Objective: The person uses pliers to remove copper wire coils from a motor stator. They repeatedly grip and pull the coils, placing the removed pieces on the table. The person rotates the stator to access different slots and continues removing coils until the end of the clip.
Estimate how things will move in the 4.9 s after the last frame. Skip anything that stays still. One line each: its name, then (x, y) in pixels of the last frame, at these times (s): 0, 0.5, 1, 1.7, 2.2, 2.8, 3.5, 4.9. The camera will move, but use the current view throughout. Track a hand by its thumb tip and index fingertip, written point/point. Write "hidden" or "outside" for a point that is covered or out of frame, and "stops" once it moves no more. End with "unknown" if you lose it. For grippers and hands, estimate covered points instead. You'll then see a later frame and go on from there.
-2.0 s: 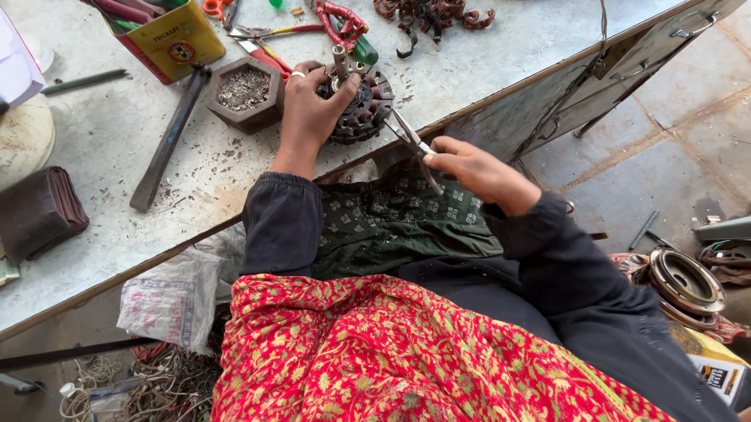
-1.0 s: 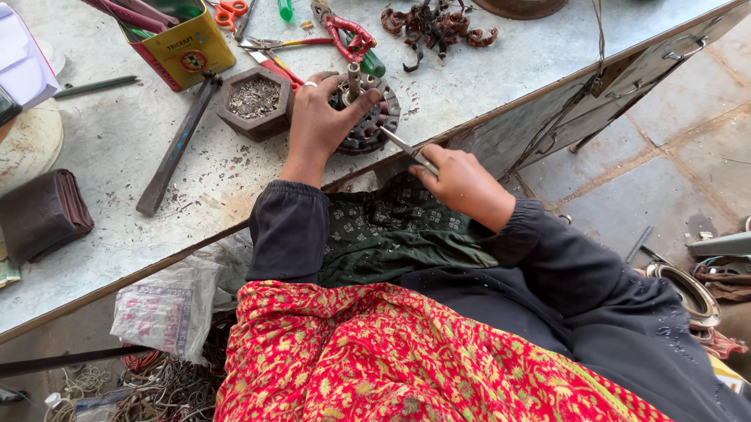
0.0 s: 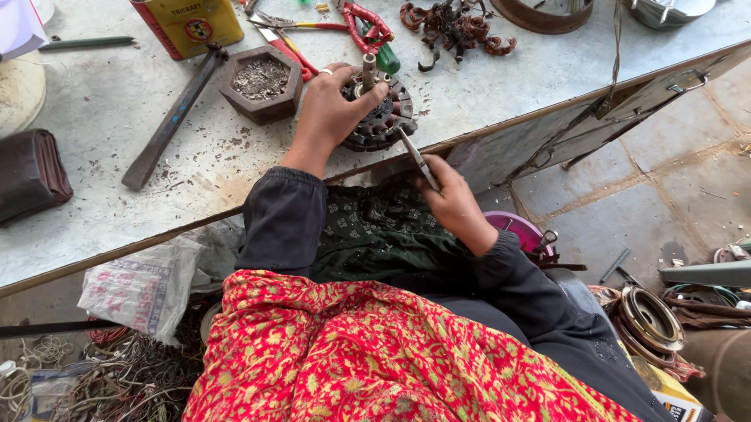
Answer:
silver long-nose pliers: (419, 159) (420, 164) (420, 191) (409, 170) (402, 156) (390, 161) (389, 162) (389, 154)
left hand: (385, 90)/(361, 75) (386, 91)/(365, 75) (384, 94)/(359, 75) (387, 94)/(360, 72) (387, 94)/(363, 77) (390, 107)/(377, 73) (384, 99)/(381, 68) (376, 93)/(368, 68)
right hand: (419, 183)/(419, 162) (422, 192)/(417, 175) (432, 211)/(406, 200) (424, 184)/(393, 179) (421, 165)/(396, 164) (399, 170)/(394, 198) (387, 180)/(388, 198) (392, 168)/(402, 168)

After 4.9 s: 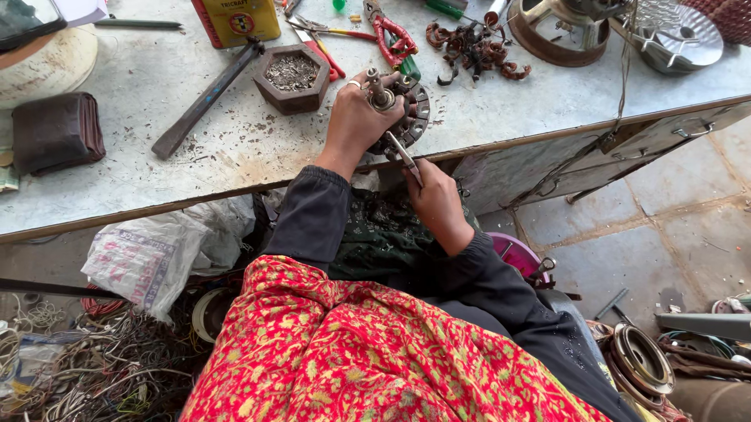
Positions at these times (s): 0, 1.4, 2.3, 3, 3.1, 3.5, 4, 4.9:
round slotted motor stator with shaft: (392, 114) (384, 98) (383, 102) (388, 105) stops
silver long-nose pliers: (406, 158) (471, 73) (473, 92) (428, 170) (431, 166) (443, 149) (435, 140) (429, 157)
left hand: (401, 99)/(397, 75) (391, 86)/(380, 56) (389, 87)/(377, 58) (412, 96)/(382, 68) (411, 95)/(381, 72) (413, 90)/(379, 67) (419, 98)/(381, 65) (407, 97)/(377, 67)
right hand: (407, 172)/(417, 174) (473, 77)/(470, 83) (479, 106)/(457, 113) (432, 182)/(437, 169) (434, 177)/(438, 164) (446, 160)/(452, 149) (444, 153)/(451, 154) (433, 192)/(434, 161)

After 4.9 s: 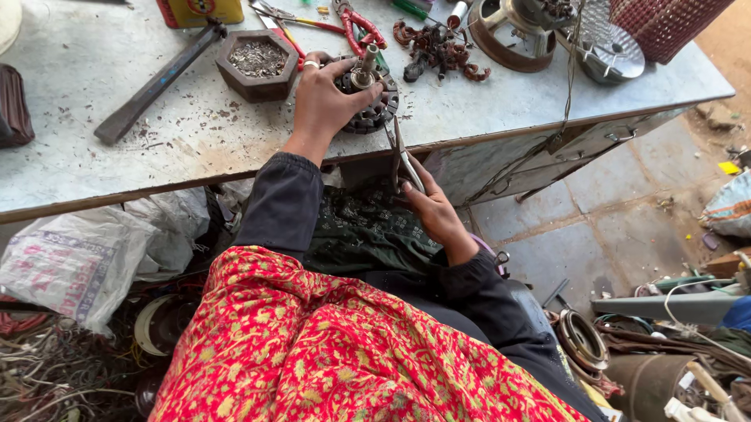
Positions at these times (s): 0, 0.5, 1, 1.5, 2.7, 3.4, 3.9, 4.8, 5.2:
round slotted motor stator with shaft: (363, 96) (369, 104) (372, 108) (367, 110) (354, 91) (360, 96) (368, 106) stops
silver long-nose pliers: (400, 152) (409, 147) (401, 156) (390, 158) (442, 82) (434, 86) (417, 156) (412, 171) (414, 172)
left hand: (379, 92)/(349, 63) (385, 100)/(359, 66) (392, 110)/(361, 75) (388, 102)/(356, 77) (377, 79)/(335, 59) (381, 81)/(334, 47) (365, 77)/(355, 71) (382, 87)/(374, 62) (382, 86)/(374, 72)
right hand: (404, 187)/(404, 157) (423, 180)/(422, 153) (397, 174)/(396, 175) (392, 175)/(398, 170) (443, 92)/(433, 91) (455, 103)/(436, 93) (426, 177)/(407, 162) (419, 192)/(406, 175) (422, 194)/(409, 177)

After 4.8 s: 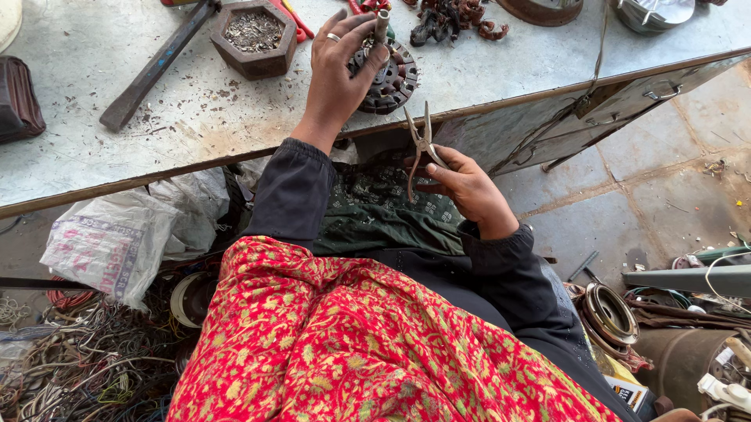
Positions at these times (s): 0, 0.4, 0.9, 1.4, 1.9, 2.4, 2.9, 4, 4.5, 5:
silver long-nose pliers: (424, 144) (426, 146) (439, 146) (437, 154) (429, 161) (433, 139) (442, 123) (435, 123) (423, 134) (417, 143)
left hand: (388, 53)/(378, 25) (388, 51)/(379, 37) (391, 56)/(385, 40) (388, 46)/(382, 35) (398, 61)/(385, 49) (398, 76)/(377, 50) (397, 76)/(373, 37) (397, 75)/(380, 41) (402, 85)/(388, 37) (409, 103)/(386, 35)
right hand: (430, 167)/(417, 149) (434, 168)/(420, 151) (446, 167)/(432, 147) (445, 173)/(429, 155) (440, 180)/(421, 163) (439, 160)/(433, 141) (451, 137)/(447, 114) (434, 151)/(431, 115) (419, 156)/(423, 158) (415, 162)/(431, 161)

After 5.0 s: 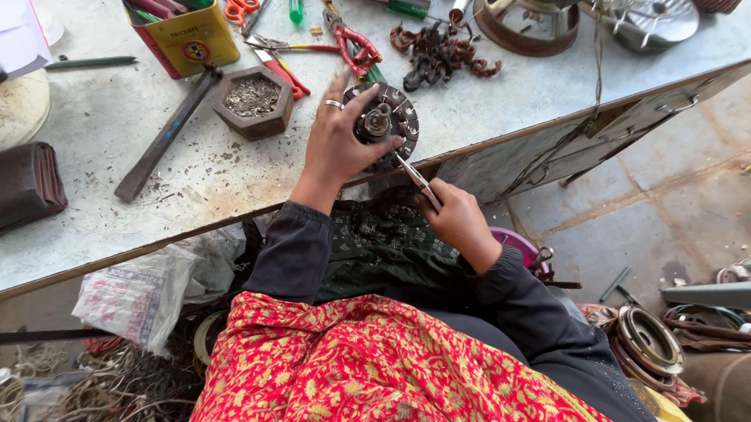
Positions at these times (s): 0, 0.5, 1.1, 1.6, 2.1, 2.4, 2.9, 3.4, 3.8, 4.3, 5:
round slotted motor stator with shaft: (379, 125) (384, 124) (379, 125) (384, 124) (379, 129) (377, 122) (376, 127) (379, 128) (374, 121) (369, 122) (348, 105)
silver long-nose pliers: (419, 181) (415, 183) (421, 176) (424, 171) (423, 169) (405, 181) (410, 194) (414, 187) (415, 162) (420, 166) (457, 68)
left hand: (406, 145)/(377, 84) (395, 131)/(367, 87) (395, 124)/(372, 89) (404, 125)/(374, 97) (403, 119)/(377, 95) (401, 112)/(368, 93) (400, 126)/(380, 90) (406, 125)/(380, 82) (397, 115)/(372, 82) (396, 113)/(368, 95) (378, 96)/(322, 62)
right hand: (418, 199)/(434, 197) (413, 205)/(413, 211) (417, 192)/(421, 192) (414, 194)/(423, 199) (433, 176)/(437, 170) (403, 202)/(400, 216) (412, 209)/(413, 221) (405, 207)/(411, 208) (418, 176)/(431, 180) (415, 173)/(426, 180) (444, 80)/(439, 86)

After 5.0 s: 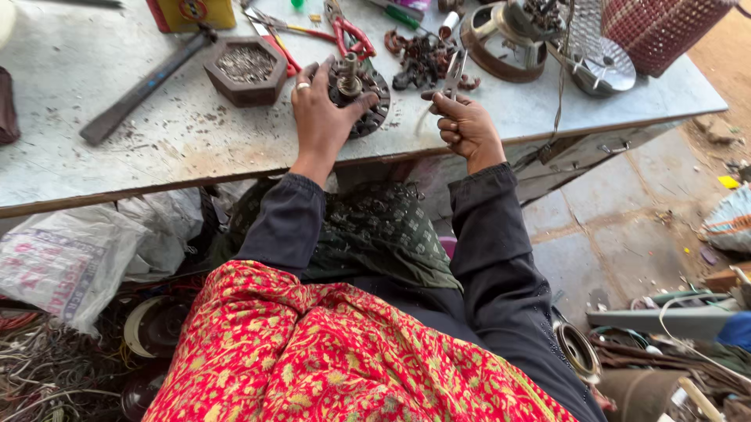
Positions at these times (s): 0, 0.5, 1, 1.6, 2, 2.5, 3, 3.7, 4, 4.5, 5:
round slotted motor stator with shaft: (354, 100) (363, 97) (372, 95) (376, 102) (378, 97) (378, 97) (378, 97) (370, 101) (354, 91) (415, 205) (436, 364)
silver long-nose pliers: (451, 87) (441, 83) (430, 88) (426, 91) (423, 95) (433, 116) (453, 153) (431, 165) (446, 167) (420, 202) (411, 228)
left hand: (378, 99)/(329, 61) (348, 79)/(327, 59) (369, 93)/(344, 71) (366, 94)/(346, 74) (369, 92)/(332, 54) (440, 105)/(454, 78) (439, 40)/outside (325, 66)/(325, 61) (264, 66)/(297, 54) (244, 172)/(317, 157) (199, 376)/(314, 329)
right hand: (438, 95)/(433, 100) (444, 81)/(445, 99) (431, 96)/(431, 112) (429, 88)/(420, 102) (426, 95)/(417, 107) (431, 123)/(426, 133) (455, 160)/(449, 168) (429, 181)/(421, 191) (444, 183)/(436, 192) (422, 221)/(420, 223) (417, 248)/(418, 243)

